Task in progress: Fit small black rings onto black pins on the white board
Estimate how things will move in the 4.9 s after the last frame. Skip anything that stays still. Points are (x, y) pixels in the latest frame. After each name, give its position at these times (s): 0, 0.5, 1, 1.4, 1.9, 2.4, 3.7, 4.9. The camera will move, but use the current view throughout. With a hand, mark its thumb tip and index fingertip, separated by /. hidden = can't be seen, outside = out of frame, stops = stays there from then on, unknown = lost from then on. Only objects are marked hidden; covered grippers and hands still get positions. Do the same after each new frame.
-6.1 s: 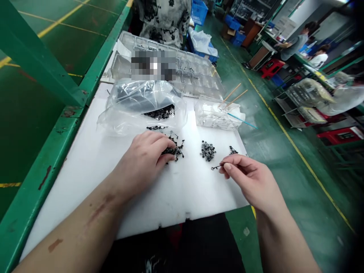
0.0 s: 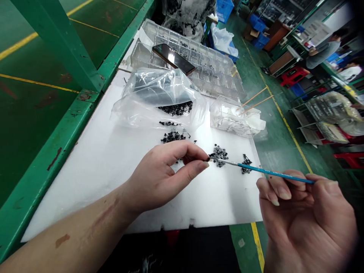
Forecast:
thin blue brush: (267, 172) (271, 172) (295, 161) (268, 124) (265, 129) stops
small black pin: (209, 159) (209, 158) (211, 157) (200, 158) (200, 159) (202, 158) (211, 160) (210, 166)
left hand: (203, 163)/(205, 165) (203, 163)/(205, 165) (201, 162)/(205, 164) (193, 160)/(197, 161) (193, 161)/(198, 161) (194, 161)/(200, 162) (204, 164)/(207, 165) (205, 168)/(208, 169)
right hand: (318, 185)/(307, 185) (324, 186)/(310, 182) (352, 174)/(333, 175) (284, 129)/(281, 136) (292, 134)/(285, 144) (219, 165)/(214, 166) (223, 173)/(228, 168) (207, 173)/(210, 167)

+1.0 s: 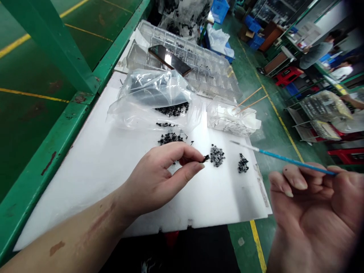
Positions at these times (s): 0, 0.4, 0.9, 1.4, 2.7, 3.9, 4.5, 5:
thin blue brush: (286, 160) (262, 125) (259, 129) stops
small black pin: (206, 159) (196, 160) (195, 160) (197, 160) (206, 162) (205, 167) (194, 176) (199, 162)
tiny black ring: hidden hidden hidden (213, 163) (213, 170) (206, 166) hidden hidden
left hand: (197, 164)/(200, 166) (189, 162)/(192, 163) (189, 162)/(193, 163) (190, 163)/(195, 163) (199, 166)/(202, 167) (201, 170)/(203, 171) (197, 164)/(201, 159) (199, 165)/(201, 152)
right hand: (338, 171)/(321, 173) (277, 128)/(274, 135) (285, 134)/(278, 144) (216, 166)/(211, 167) (217, 174)/(222, 169) (203, 174)/(205, 168) (194, 181)/(195, 183) (198, 178)/(199, 173)

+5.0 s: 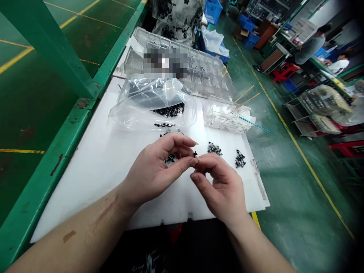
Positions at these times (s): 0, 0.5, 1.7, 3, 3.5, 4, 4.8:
thin blue brush: (254, 124) (254, 124) (258, 117) (280, 156) (253, 165) (249, 163) (261, 159)

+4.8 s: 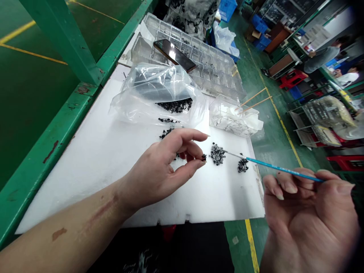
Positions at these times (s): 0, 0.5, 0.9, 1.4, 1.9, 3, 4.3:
thin blue brush: (275, 167) (265, 123) (258, 126) stops
small black pin: (204, 158) (202, 157) (201, 157) (203, 157) (204, 158) (204, 159) (202, 168)
left hand: (198, 161)/(205, 141) (195, 156)/(196, 141) (195, 159)/(197, 139) (196, 161)/(201, 138) (196, 162)/(205, 141) (198, 164)/(211, 145) (194, 161)/(216, 158)
right hand: (335, 179)/(321, 175) (284, 121)/(279, 129) (290, 134)/(283, 138) (217, 164)/(214, 162) (213, 161)/(210, 162) (219, 164)/(219, 160) (201, 165)/(200, 162)

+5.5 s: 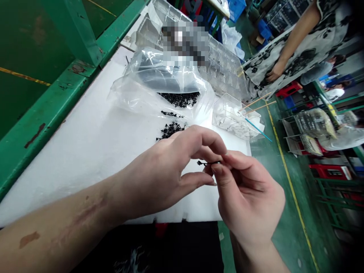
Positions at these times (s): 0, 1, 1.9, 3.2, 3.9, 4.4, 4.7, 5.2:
small black pin: (208, 163) (223, 158) hidden (255, 170) hidden hidden hidden hidden
small black pin: hidden hidden hidden hidden hidden hidden (186, 150) (202, 164)
left hand: (218, 179)/(224, 160) (211, 178)/(240, 147) (217, 163)/(227, 133) (193, 137)/(190, 139) (173, 148)/(180, 149) (174, 147)/(177, 153) (183, 144)/(187, 148) (202, 165)/(201, 163)
right hand: (212, 168)/(220, 154) (219, 158)/(230, 149) unknown

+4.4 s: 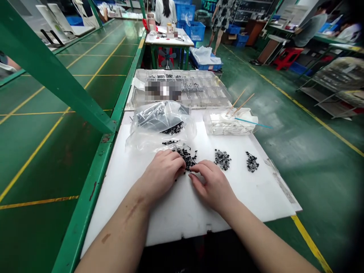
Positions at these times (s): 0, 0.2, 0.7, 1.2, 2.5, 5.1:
thin blue brush: (251, 123) (251, 123) (251, 123) (251, 123) (257, 118) (266, 118)
small black pin: hidden (187, 168) (198, 176) (199, 180) (194, 162) (193, 163)
left hand: (179, 167)/(183, 171) (183, 163)/(187, 166) (199, 177)/(197, 175) (199, 180)/(199, 184) (193, 165)/(192, 169) (189, 166)/(192, 170)
right hand: (194, 174)/(191, 172) (188, 176)/(188, 170) (202, 178)/(200, 173) (202, 181)/(196, 176) (275, 116)/(271, 120) (287, 114)/(284, 121)

